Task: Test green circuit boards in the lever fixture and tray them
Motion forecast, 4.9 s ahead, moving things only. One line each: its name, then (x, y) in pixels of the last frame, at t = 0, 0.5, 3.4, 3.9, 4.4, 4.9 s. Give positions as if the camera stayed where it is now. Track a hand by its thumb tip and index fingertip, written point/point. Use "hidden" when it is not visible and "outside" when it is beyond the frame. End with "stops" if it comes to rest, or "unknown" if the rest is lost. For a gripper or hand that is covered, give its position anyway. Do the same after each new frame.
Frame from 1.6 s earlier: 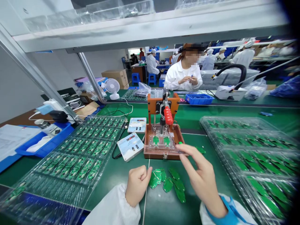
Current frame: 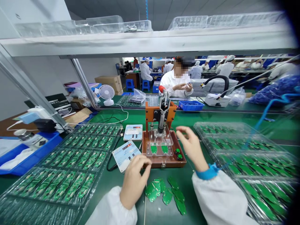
left hand: (148, 163)/(150, 166) (152, 147)/(153, 144) unknown
right hand: (178, 130)/(176, 127) (167, 146)/(165, 144) (236, 129)/(240, 128) (235, 121)/(235, 120) unknown

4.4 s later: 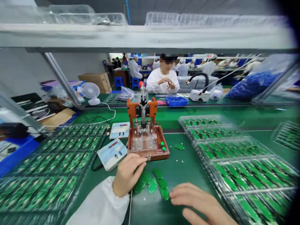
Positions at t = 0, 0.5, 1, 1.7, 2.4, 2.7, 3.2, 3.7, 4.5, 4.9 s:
red-handled fixture lever: (141, 84) (141, 84) (141, 84) (141, 84) (141, 84) (141, 84) (141, 84) (141, 86) (143, 120) (143, 114)
oval green circuit board: hidden (139, 181) (140, 179) (139, 145) stops
oval green circuit board: hidden (158, 175) (158, 175) (159, 176) (155, 154) (150, 145) stops
left hand: (143, 164)/(147, 163) (130, 192)/(140, 189) (135, 190)/(142, 186) (139, 149)/(140, 145) (139, 148)/(140, 146) (140, 148)/(140, 146) (138, 147)/(140, 146) (156, 174)/(158, 171) stops

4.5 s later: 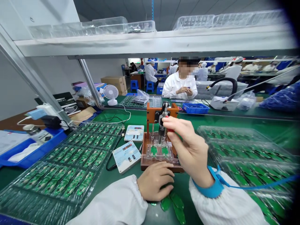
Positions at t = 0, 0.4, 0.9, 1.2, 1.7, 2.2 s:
red-handled fixture lever: (170, 128) (167, 122) (168, 121) stops
left hand: (173, 187)/(174, 184) (174, 185)/(175, 186) (139, 148)/(136, 132) (135, 158)/(136, 137) (134, 158)/(135, 136) (129, 160)/(132, 137)
right hand: (169, 132)/(161, 125) (170, 140)/(164, 129) (170, 139)/(167, 129) stops

